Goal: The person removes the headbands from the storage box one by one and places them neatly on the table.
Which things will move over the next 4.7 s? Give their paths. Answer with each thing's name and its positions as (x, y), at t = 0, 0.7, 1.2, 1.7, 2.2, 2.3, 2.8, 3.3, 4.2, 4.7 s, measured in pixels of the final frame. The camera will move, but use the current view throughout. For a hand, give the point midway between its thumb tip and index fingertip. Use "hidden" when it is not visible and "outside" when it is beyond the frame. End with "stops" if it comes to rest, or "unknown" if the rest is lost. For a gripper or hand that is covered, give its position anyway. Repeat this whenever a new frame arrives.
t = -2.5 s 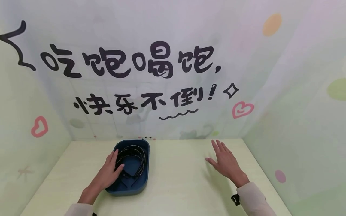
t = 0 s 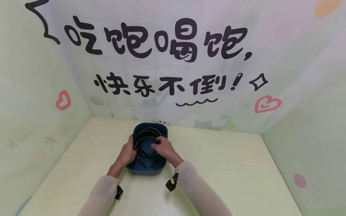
black toothed headband: hidden (147, 143) (149, 141) (153, 133) (154, 128) (154, 127) (156, 121) (158, 119) (182, 130) (182, 138)
right hand: (149, 141) (152, 140) (155, 140) (159, 136) (161, 134) (161, 133) (162, 128) (165, 126) (188, 134) (188, 140)

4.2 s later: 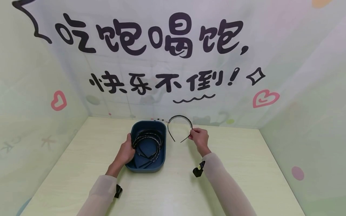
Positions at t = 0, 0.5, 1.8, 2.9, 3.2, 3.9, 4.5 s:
black toothed headband: (180, 127) (181, 135) (180, 138) stops
right hand: (186, 130) (187, 137) (185, 135) (148, 140) (148, 138) (145, 144) (156, 137)

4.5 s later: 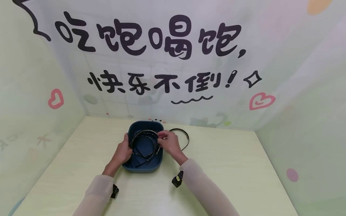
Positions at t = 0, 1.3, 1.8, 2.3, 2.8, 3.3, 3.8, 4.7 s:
black toothed headband: (145, 145) (197, 138) (203, 142) stops
right hand: (154, 137) (202, 132) (208, 136) (206, 138) (206, 137) (206, 137) (206, 134) (170, 133)

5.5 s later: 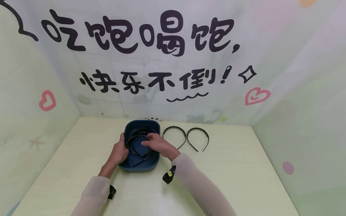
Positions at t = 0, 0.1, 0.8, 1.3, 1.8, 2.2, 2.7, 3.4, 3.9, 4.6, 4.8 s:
black toothed headband: hidden hidden (138, 145) (136, 144) (137, 145) (137, 144) (142, 138) (159, 139) (170, 147) (174, 159) (173, 164)
right hand: (140, 138) (139, 140) (139, 138) (140, 138) (140, 138) (144, 136) (150, 130) (166, 134) (177, 143) (181, 155) (181, 158)

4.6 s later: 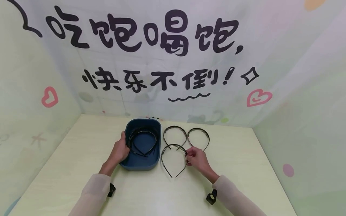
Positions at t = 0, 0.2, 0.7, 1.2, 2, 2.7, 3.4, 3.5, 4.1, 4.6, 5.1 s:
black toothed headband: (174, 159) (173, 163) (173, 166) stops
black toothed headband: hidden hidden hidden hidden hidden (139, 143) (139, 145) (139, 145) (141, 147) (150, 140) (151, 137)
right hand: (182, 155) (181, 158) (180, 160) (174, 152) (142, 138) (140, 137) (143, 136) (143, 136) (145, 139) (154, 135) (158, 134)

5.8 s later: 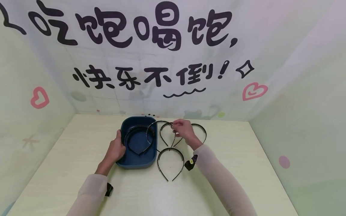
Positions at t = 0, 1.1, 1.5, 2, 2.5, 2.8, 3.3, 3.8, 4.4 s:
black toothed headband: (161, 135) (192, 132) (202, 130) (211, 132) (218, 133) stops
right hand: (167, 125) (197, 124) (207, 124) (215, 126) (222, 129) (223, 130) (225, 131) (221, 125) (188, 121)

